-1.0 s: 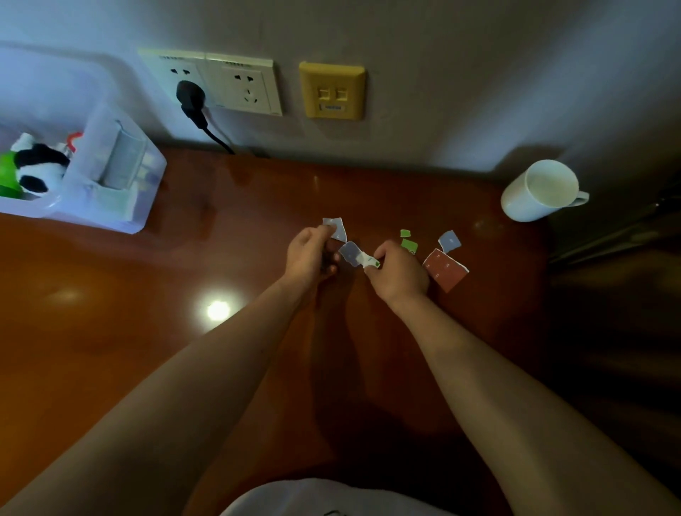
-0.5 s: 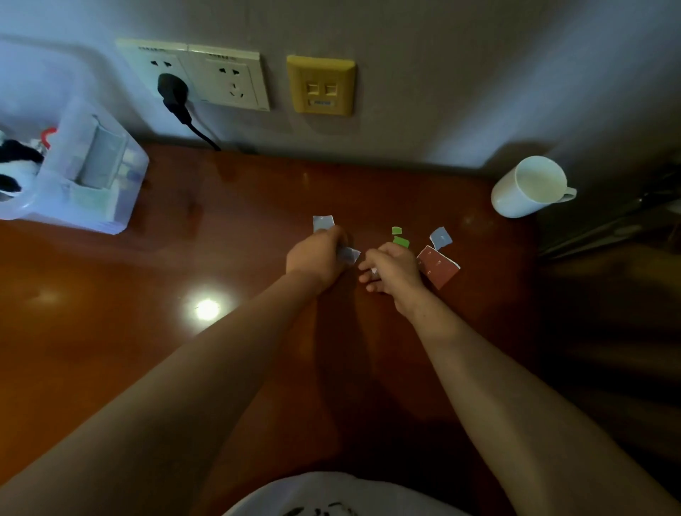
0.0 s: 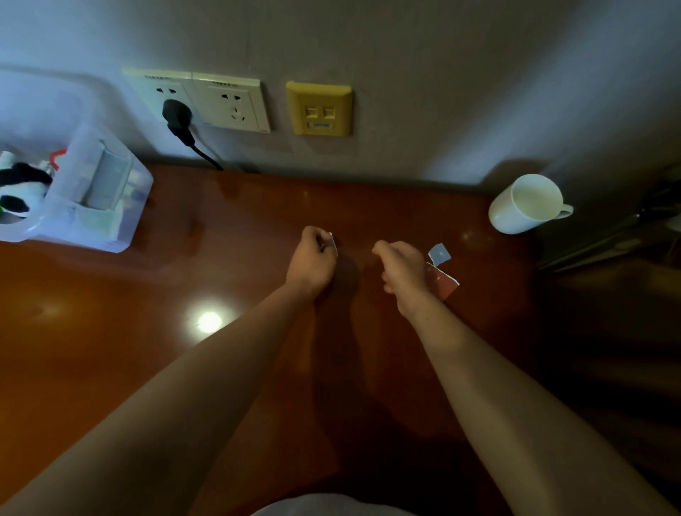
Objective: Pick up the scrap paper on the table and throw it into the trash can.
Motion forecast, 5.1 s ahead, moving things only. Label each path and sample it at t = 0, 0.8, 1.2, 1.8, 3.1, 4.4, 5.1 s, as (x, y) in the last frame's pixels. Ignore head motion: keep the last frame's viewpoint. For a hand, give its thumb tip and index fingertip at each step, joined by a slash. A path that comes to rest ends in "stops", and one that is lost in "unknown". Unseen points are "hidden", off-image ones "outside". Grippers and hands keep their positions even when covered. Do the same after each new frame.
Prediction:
larger green paper scrap: (405, 260) (414, 259) (460, 268) (465, 274) (438, 292) outside outside
light blue paper scrap: (438, 254) (438, 254) (438, 254) (438, 254) (420, 299) hidden hidden
red paper scrap: (439, 282) (439, 282) (439, 282) (458, 274) (443, 308) hidden outside
left hand: (328, 247)/(329, 242) (361, 250)/(354, 257) (397, 240)/(392, 239) (402, 256)/(396, 250) (372, 289)/(367, 295) outside outside
right hand: (375, 252)/(377, 257) (401, 271)/(407, 266) (435, 266)/(442, 258) (437, 275)/(436, 270) (410, 303)/(412, 289) outside outside

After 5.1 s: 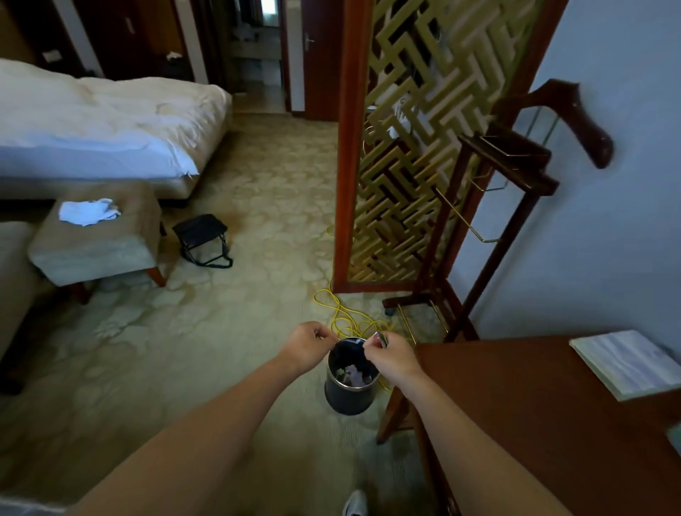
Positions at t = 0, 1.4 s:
red paper scrap: (379, 340) (366, 349)
left hand: (330, 338)/(334, 340) (361, 333)/(358, 334)
right hand: (370, 341)/(374, 353) (359, 347)/(363, 343)

